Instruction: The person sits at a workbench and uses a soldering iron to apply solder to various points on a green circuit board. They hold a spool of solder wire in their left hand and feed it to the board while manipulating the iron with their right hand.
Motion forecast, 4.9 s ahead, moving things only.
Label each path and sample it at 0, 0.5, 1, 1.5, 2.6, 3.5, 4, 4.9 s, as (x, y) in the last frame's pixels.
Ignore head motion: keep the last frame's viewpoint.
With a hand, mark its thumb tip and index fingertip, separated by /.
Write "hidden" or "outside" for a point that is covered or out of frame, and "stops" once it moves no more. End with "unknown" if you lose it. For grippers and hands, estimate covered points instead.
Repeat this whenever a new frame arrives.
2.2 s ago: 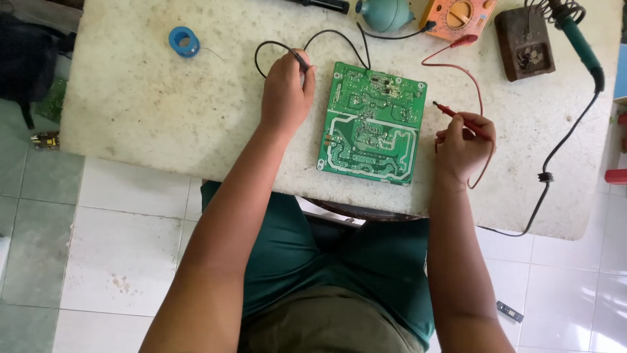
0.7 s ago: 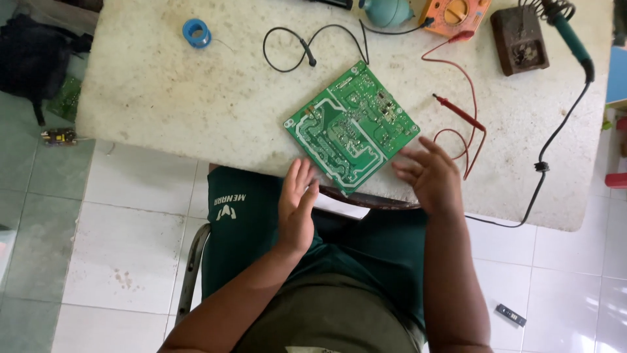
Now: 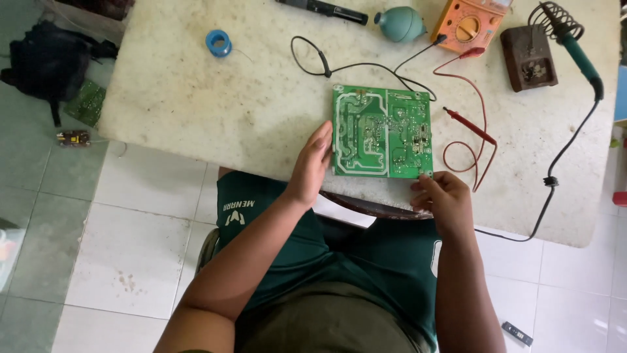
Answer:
blue solder wire spool: (218, 43) (218, 43) (239, 101) hidden (320, 216) (312, 209) stops
left hand: (322, 139)/(327, 120) (229, 62)/(216, 17) (235, 88)/(249, 97) (340, 229)/(339, 241) (330, 216)/(331, 227) stops
right hand: (423, 176)/(421, 181) (429, 194)/(427, 196) (426, 214)/(426, 220) (348, 232)/(347, 225) (352, 232)/(352, 236) (368, 219)/(365, 210) (374, 222)/(374, 222) (362, 227)/(361, 216)

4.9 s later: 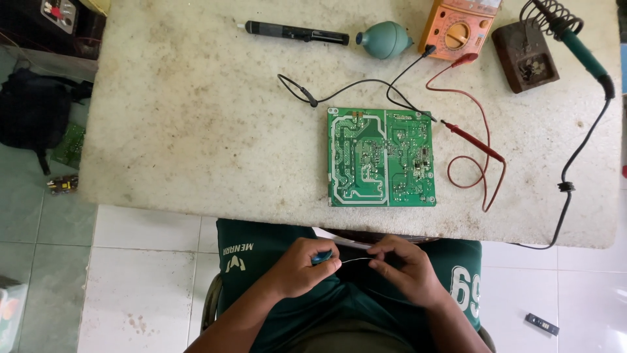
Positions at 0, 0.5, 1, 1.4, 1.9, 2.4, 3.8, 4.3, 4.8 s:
blue solder wire spool: (321, 257) (322, 255) (324, 258) (323, 255) (306, 236) (313, 242) (318, 243) (315, 197) (329, 178)
teal soldering iron: (578, 47) (578, 47) (578, 47) (578, 47) (578, 47) (578, 47) hidden (449, 236) (452, 196)
left hand: (340, 259)/(334, 270) (339, 259)/(335, 268) (342, 263)/(335, 272) (339, 258)/(327, 267) (323, 236)/(322, 248) (332, 251)/(329, 247) (325, 226)/(332, 235) (339, 186)/(342, 185) (348, 181)/(352, 187)
right hand: (371, 264)/(369, 252) (372, 262)/(370, 261) (374, 261)/(366, 268) (381, 256)/(374, 257) (550, 220)/(553, 221) (584, 107)/(592, 93) outside (467, 240)/(469, 228) (478, 209)/(469, 200)

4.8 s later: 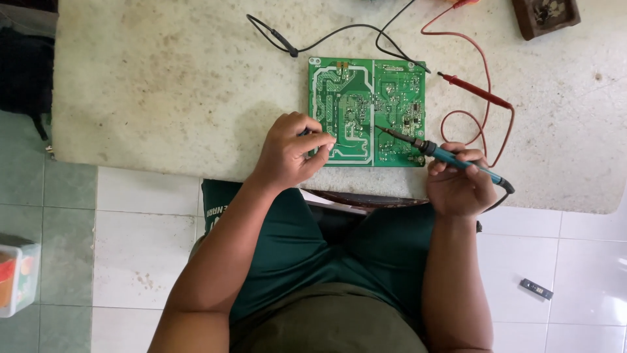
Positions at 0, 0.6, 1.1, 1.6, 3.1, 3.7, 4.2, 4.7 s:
blue solder wire spool: (308, 135) (314, 132) (325, 135) (324, 132) stops
left hand: (328, 138)/(332, 145) (338, 139)/(338, 145) (345, 141)/(343, 151) stops
right hand: (471, 169)/(463, 160) (454, 162)/(462, 146) (455, 161)/(461, 147) (458, 165)/(458, 156) (441, 165)/(444, 164) stops

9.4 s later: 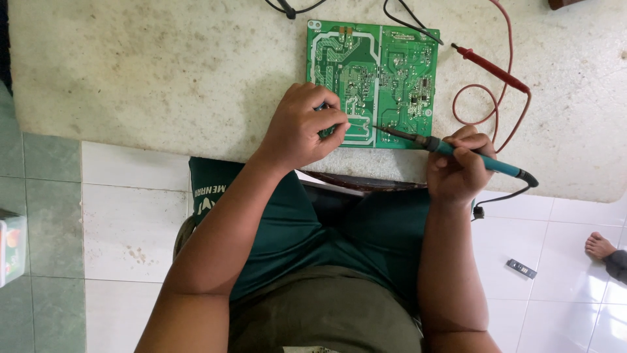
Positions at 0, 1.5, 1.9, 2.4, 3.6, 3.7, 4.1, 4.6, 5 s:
teal soldering iron: (451, 150) (473, 153) (473, 152) (472, 152) (464, 156) stops
left hand: (346, 118)/(344, 127) (370, 124)/(369, 131) (369, 121)/(369, 131) (377, 154)/(365, 161) (378, 148)/(361, 169) stops
right hand: (457, 152)/(459, 150) (490, 156)/(487, 153) (491, 156)/(487, 153) (490, 157)/(487, 154) (473, 159)/(476, 160) stops

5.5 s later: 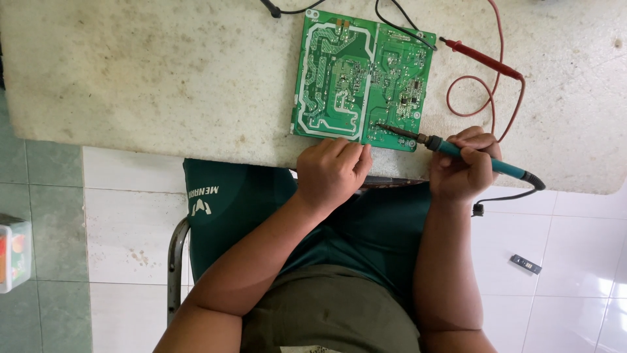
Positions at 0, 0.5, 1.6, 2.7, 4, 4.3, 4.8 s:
green circuit board: (363, 80) (363, 80) (363, 80) (370, 88) (353, 86) (339, 86) (338, 85)
teal soldering iron: (453, 150) (453, 150) (452, 150) (464, 147) stops
left hand: (365, 144)/(350, 166) (366, 145)/(351, 165) (366, 146)/(351, 165) (358, 154)/(345, 156) (319, 133)/(316, 145) (287, 128)/(289, 131) (327, 158)/(319, 175)
right hand: (462, 152)/(465, 154) (462, 153)/(466, 153) (462, 152)/(465, 153) (477, 150)/(476, 147) (483, 150)/(480, 146) (484, 150)/(482, 145) (485, 149)/(484, 142)

